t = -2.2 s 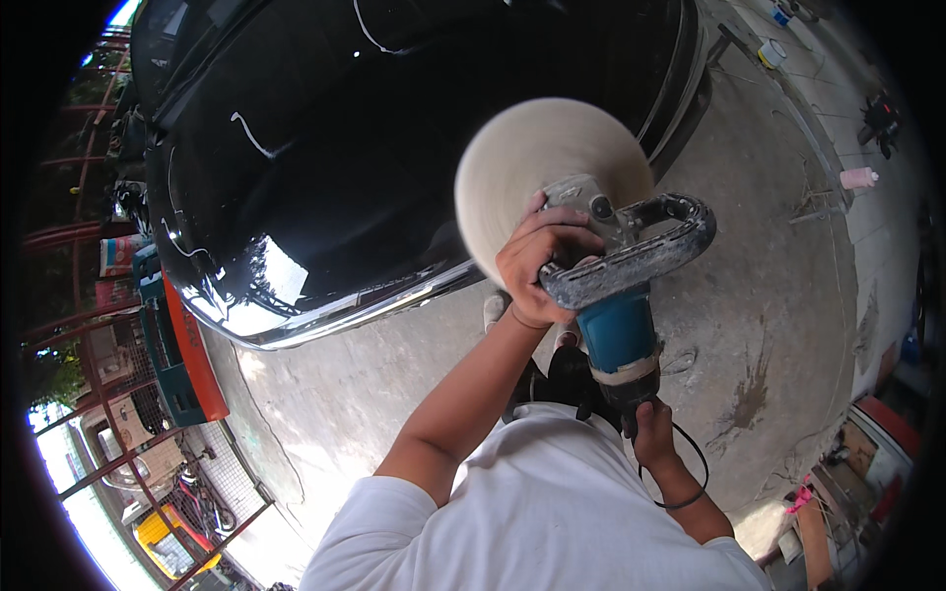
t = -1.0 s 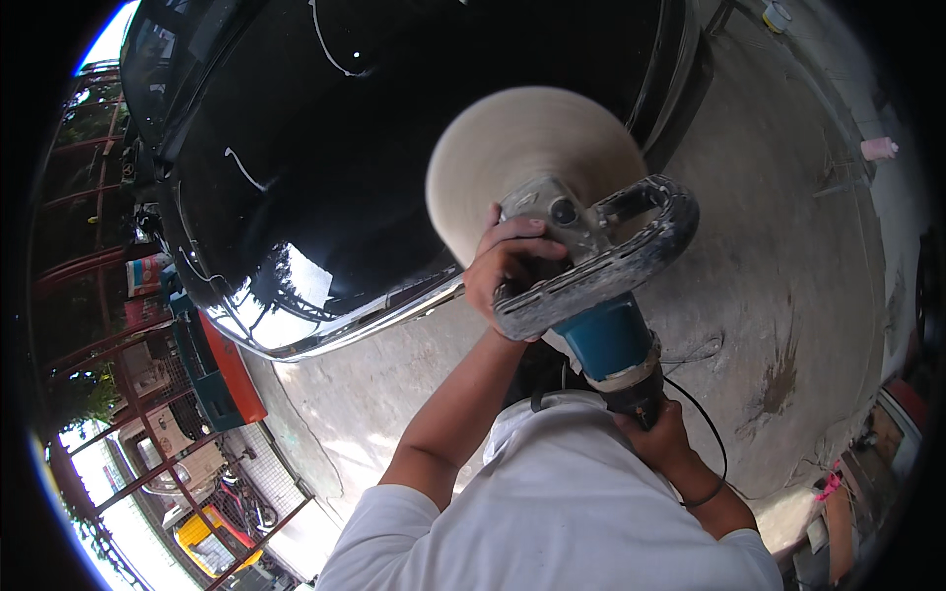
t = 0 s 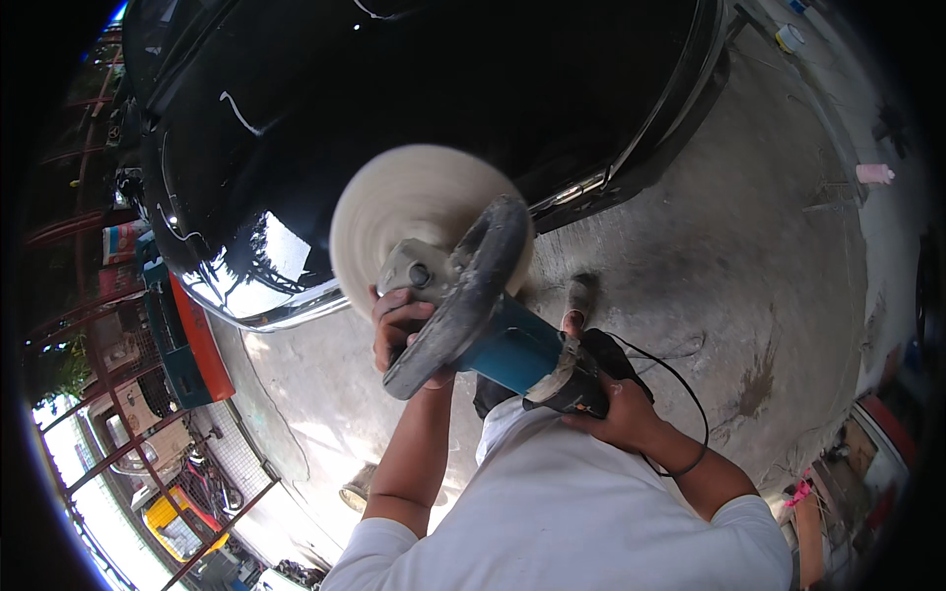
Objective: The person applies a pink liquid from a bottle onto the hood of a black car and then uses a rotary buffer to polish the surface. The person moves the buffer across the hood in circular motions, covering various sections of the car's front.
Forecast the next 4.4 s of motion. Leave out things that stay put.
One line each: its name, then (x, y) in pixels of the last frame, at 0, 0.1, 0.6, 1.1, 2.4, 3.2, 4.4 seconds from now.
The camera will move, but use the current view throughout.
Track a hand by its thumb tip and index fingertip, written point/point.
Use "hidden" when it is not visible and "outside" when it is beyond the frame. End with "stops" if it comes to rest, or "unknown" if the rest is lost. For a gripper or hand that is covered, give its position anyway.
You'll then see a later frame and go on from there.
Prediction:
teal rotary buffer with white pad: (476, 328) (441, 332) (545, 292) (595, 283) (648, 280) (561, 313) (377, 273)
left hand: (436, 329)/(415, 316) (415, 337)/(372, 331) (505, 324)/(477, 282) (556, 265)/(527, 264) (657, 294)/(631, 302) (539, 346)/(522, 339) (291, 305)/(292, 273)
right hand: (564, 420)/(582, 378) (544, 415)/(569, 372) (596, 413)/(616, 374) (615, 407)/(626, 384) (719, 327)/(711, 294) (666, 343)/(659, 309) (572, 344)/(541, 274)

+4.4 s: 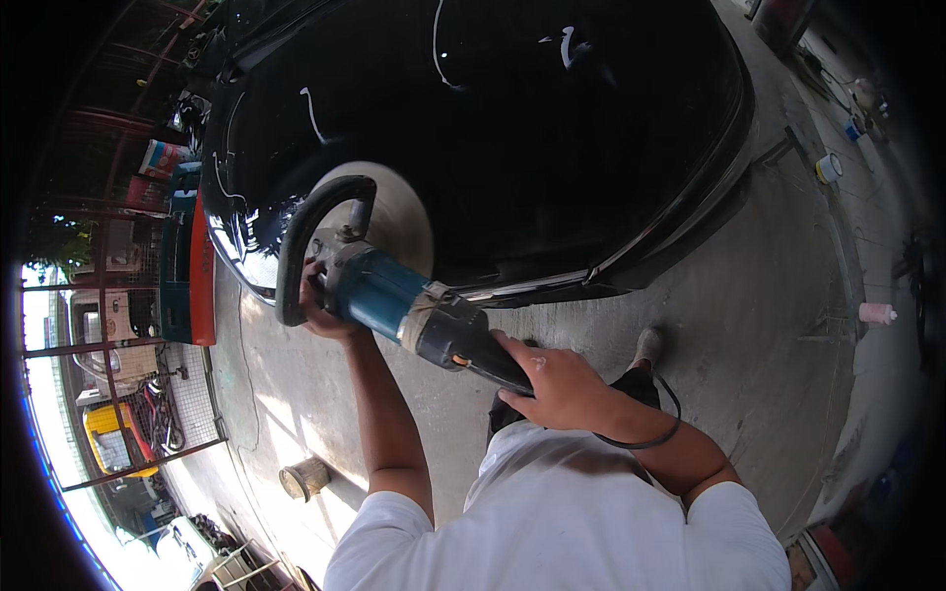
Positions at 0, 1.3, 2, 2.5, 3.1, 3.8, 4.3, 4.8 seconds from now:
teal rotary buffer with white pad: (378, 288) (257, 223) (540, 53) outside (300, 30) (259, 57) (323, 6) outside
left hand: (304, 287)/(313, 263) (263, 239)/(283, 220) (709, 495)/(721, 449) outside (306, 46)/(324, 57) (267, 53)/(284, 51) (337, 4)/(348, 11) outside
right hand: (510, 393)/(504, 331) (338, 319)/(345, 260) (576, 228)/(596, 188) (625, 118)/(634, 102) (322, 113)/(328, 96) (295, 104)/(306, 74) (364, 69)/(392, 30) (486, 30)/outside

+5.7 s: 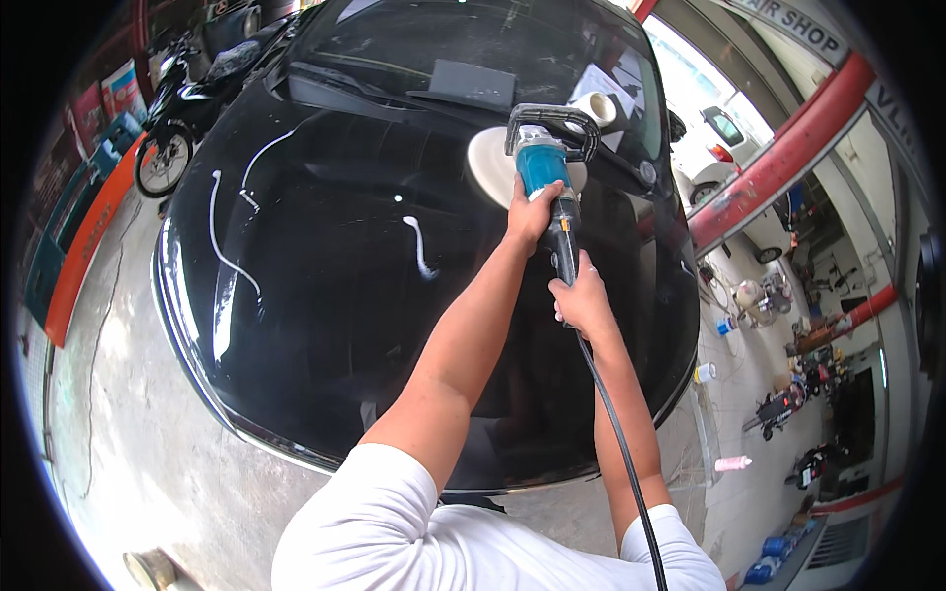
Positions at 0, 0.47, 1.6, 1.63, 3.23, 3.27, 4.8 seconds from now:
teal rotary buffer with white pad: (542, 170) (426, 132) (338, 111) (340, 111) (385, 134) (387, 136) (494, 167)
left hand: (558, 186)/(515, 174) (443, 145)/(411, 147) (355, 113)/(359, 117) (356, 113)/(360, 117) (411, 135)/(390, 136) (414, 137)/(394, 138) (510, 527)/(494, 519)
right hand: (554, 283)/(572, 255) (455, 246)/(472, 214) (346, 205)/(359, 188) (345, 206)/(359, 189) (387, 238)/(400, 223) (388, 241)/(403, 225) (504, 282)/(518, 251)

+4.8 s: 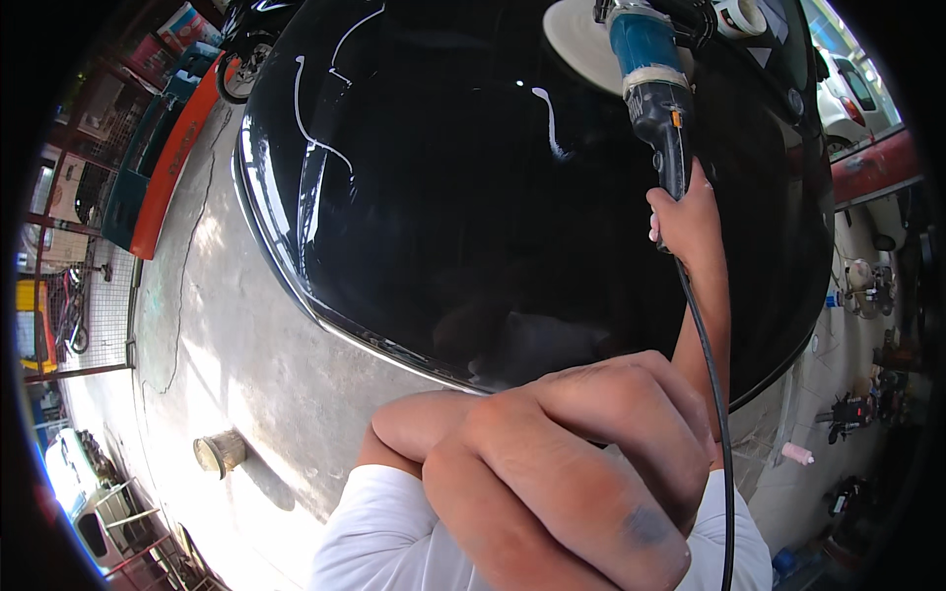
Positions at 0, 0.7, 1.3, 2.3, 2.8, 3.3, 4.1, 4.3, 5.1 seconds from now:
teal rotary buffer with white pad: (646, 52) (511, 8) (427, 25) (605, 23) (417, 11) outside outside outside (750, 113)
left hand: outside (512, 119)/(483, 101) (456, 35)/(423, 41) (647, 49)/(596, 41) (457, 15)/(415, 34) outside outside outside (758, 137)/(719, 107)
right hand: (652, 192)/(668, 157) (549, 150)/(571, 113) (482, 155)/(507, 109) (611, 167)/(631, 142) (496, 130)/(504, 100) (474, 68)/(481, 49) (449, 58)/(477, 41) (487, 100)/(525, 66) (713, 227)/(736, 208)

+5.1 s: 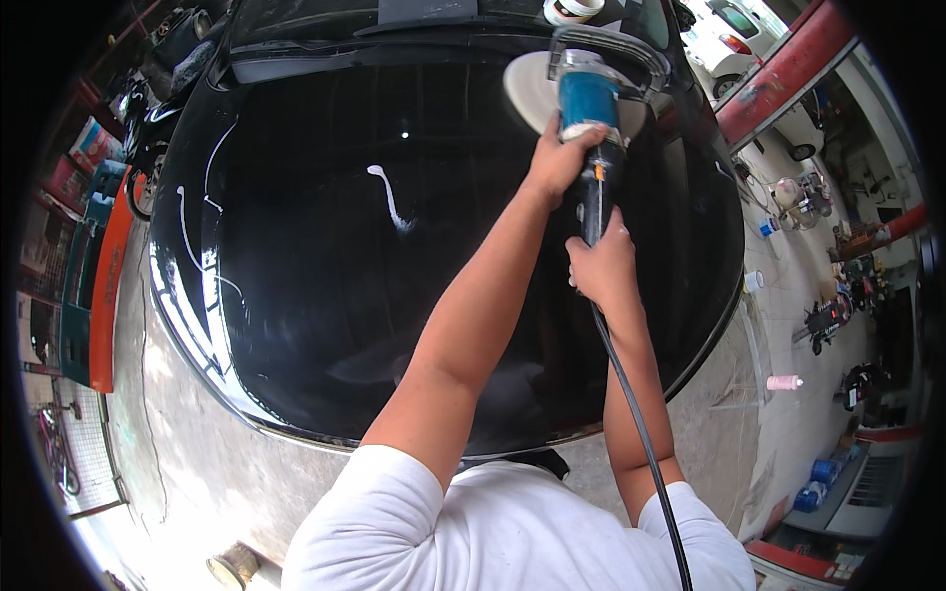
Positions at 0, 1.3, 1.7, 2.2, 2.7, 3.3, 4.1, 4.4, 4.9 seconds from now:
teal rotary buffer with white pad: (588, 106) (289, 182) (556, 169) (680, 255) (354, 236) (289, 309) (690, 329) (592, 326) (311, 346)
left hand: (599, 129)/(559, 112) (301, 174)/(319, 172) (568, 175)/(551, 174) (687, 266)/(650, 238) (349, 242)/(351, 218) (289, 329)/(286, 295) (691, 351)/(653, 299) (596, 364)/(552, 307) (300, 359)/(315, 323)
right hand: (578, 238)/(601, 207) (381, 330)/(395, 266) (568, 342)/(601, 295) (621, 402)/(642, 378) (411, 405)/(428, 361) (402, 449)/(410, 390) (612, 465)/(635, 440) (556, 480)/(588, 441) (467, 456)/(455, 396)

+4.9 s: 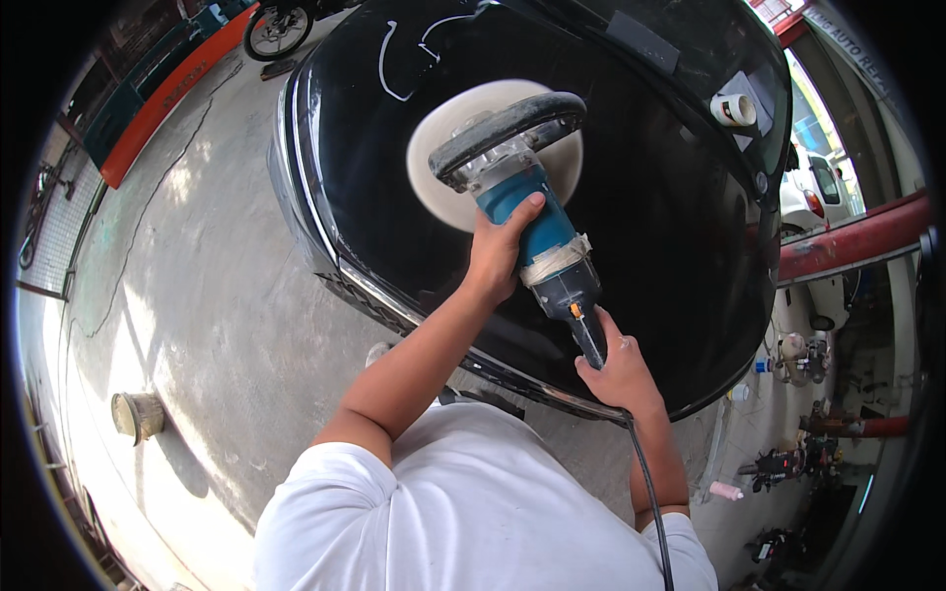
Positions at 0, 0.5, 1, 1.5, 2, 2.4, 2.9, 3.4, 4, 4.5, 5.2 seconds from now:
teal rotary buffer with white pad: (520, 204) (497, 191) (538, 46) (539, 63) (539, 97) (491, 183) (483, 197) (536, 48) (542, 34) (493, 213) (559, 90)
left hand: (542, 200)/(525, 193) (523, 186)/(490, 183) (558, 38)/(537, 56) (557, 53)/(534, 69) (556, 87)/(526, 104) (504, 179)/(486, 169) (486, 197)/(477, 186) (531, 36)/(537, 45) (541, 27)/(543, 39) (457, 214)/(456, 196) (536, 75)/(548, 84)
right hand: (584, 361)/(596, 309) (601, 306)/(603, 269) (588, 154)/(592, 141) (597, 175)/(598, 163) (604, 222)/(614, 195) (597, 297)/(596, 263) (593, 306)/(593, 266) (593, 156)/(601, 134) (583, 138)/(591, 125) (584, 318)/(574, 289) (614, 209)/(609, 185)

